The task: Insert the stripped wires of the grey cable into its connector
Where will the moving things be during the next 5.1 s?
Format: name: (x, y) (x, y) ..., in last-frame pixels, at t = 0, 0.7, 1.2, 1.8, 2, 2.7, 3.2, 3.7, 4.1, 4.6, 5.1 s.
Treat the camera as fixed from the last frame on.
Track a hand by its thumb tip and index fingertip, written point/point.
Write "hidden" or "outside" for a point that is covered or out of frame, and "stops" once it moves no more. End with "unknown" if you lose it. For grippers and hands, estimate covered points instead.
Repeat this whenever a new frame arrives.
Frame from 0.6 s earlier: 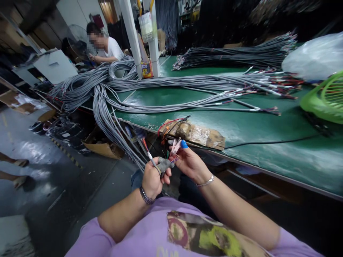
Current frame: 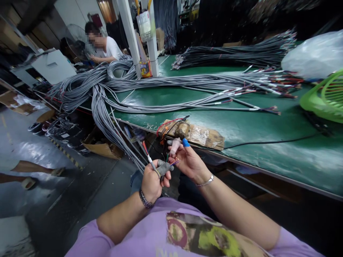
grey cable with stripped coloured wires: (159, 170) (159, 166) (159, 171) (160, 171) (160, 171) (158, 170) (159, 166) (161, 164) (160, 166) (167, 173) (164, 172)
left hand: (168, 163)/(168, 169) (171, 158)/(169, 164) (169, 165)/(167, 172) (172, 167)/(169, 175) (171, 167)/(170, 175) (168, 165)/(166, 172) (169, 159)/(169, 166) (171, 158)/(170, 166) (170, 160)/(169, 169) (181, 176)/(176, 181) (176, 170)/(172, 176)
right hand: (183, 139)/(174, 144) (179, 139)/(172, 145) (177, 156)/(171, 158) (173, 165)/(174, 167) (174, 163)/(171, 164) (171, 164)/(172, 166) (181, 143)/(174, 151) (180, 138)/(173, 144) (184, 142)/(173, 151) (172, 167)/(173, 170) (172, 165)/(174, 167)

